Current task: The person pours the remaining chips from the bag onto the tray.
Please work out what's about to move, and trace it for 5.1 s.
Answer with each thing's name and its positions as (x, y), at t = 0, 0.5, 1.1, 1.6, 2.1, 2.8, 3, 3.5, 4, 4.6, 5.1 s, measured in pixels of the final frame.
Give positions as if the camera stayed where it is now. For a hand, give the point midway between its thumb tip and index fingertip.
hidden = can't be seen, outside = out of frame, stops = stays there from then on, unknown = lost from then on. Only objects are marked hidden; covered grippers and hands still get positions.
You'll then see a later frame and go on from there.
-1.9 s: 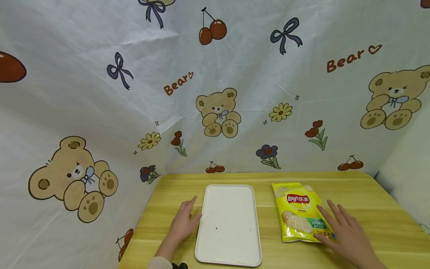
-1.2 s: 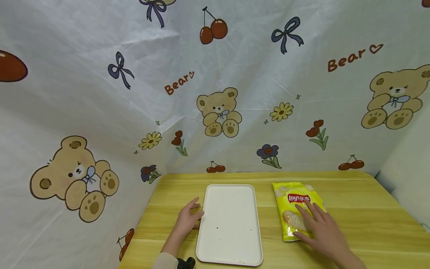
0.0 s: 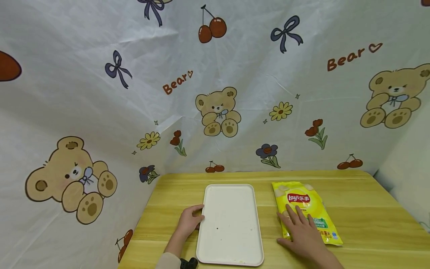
yellow Lay's chip bag: (303, 211) (305, 212) (305, 212) (305, 211) (305, 210) (307, 208) (308, 208) (306, 205) (303, 204) (294, 202) (289, 202)
right hand: (280, 229) (281, 231) (284, 233) (291, 226) (294, 225) (297, 222) (297, 222) (297, 221) (294, 220) (287, 222) (284, 221)

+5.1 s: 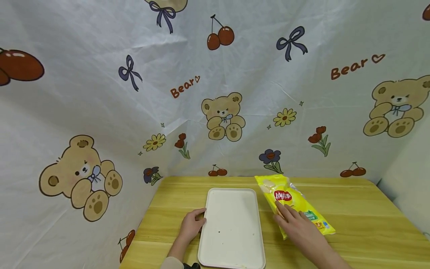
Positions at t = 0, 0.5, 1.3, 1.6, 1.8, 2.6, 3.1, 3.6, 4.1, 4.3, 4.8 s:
yellow Lay's chip bag: (292, 206) (286, 206) (270, 211) (263, 214) (261, 213) (250, 214) (242, 213) (236, 215) (237, 215) (240, 217) (244, 214)
right hand: (287, 226) (281, 227) (267, 235) (262, 239) (258, 238) (248, 238) (247, 237) (250, 236) (250, 228) (252, 225) (253, 215)

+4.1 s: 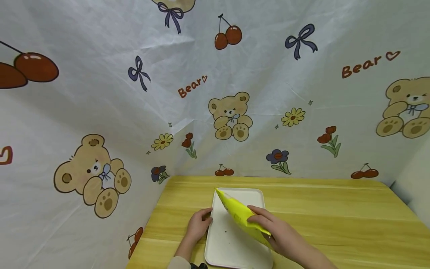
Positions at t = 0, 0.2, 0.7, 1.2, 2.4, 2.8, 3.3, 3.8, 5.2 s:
yellow Lay's chip bag: (244, 215) (247, 217) (251, 214) (252, 211) (254, 205) (253, 204) (253, 215) (253, 213) (254, 211)
right hand: (257, 229) (259, 226) (260, 216) (260, 211) (262, 203) (261, 202) (257, 204) (258, 202) (260, 199)

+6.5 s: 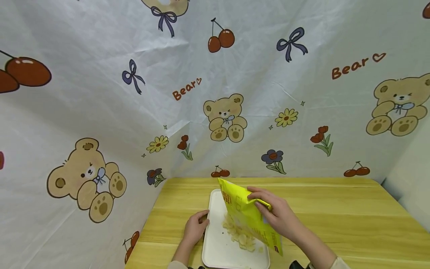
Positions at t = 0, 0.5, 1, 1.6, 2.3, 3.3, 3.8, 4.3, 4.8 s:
yellow Lay's chip bag: (249, 213) (250, 207) (251, 210) (255, 211) (262, 208) (289, 206) (298, 205) (303, 203) (304, 205)
right hand: (254, 201) (257, 198) (257, 203) (260, 202) (269, 201) (295, 202) (304, 205) (310, 211) (314, 220)

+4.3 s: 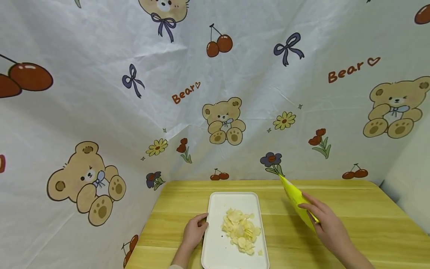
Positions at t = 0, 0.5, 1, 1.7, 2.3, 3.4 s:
yellow Lay's chip bag: (301, 205) (303, 207) (310, 219) (311, 226) stops
right hand: (308, 213) (312, 222) (304, 229) (288, 232) (286, 238) (289, 236)

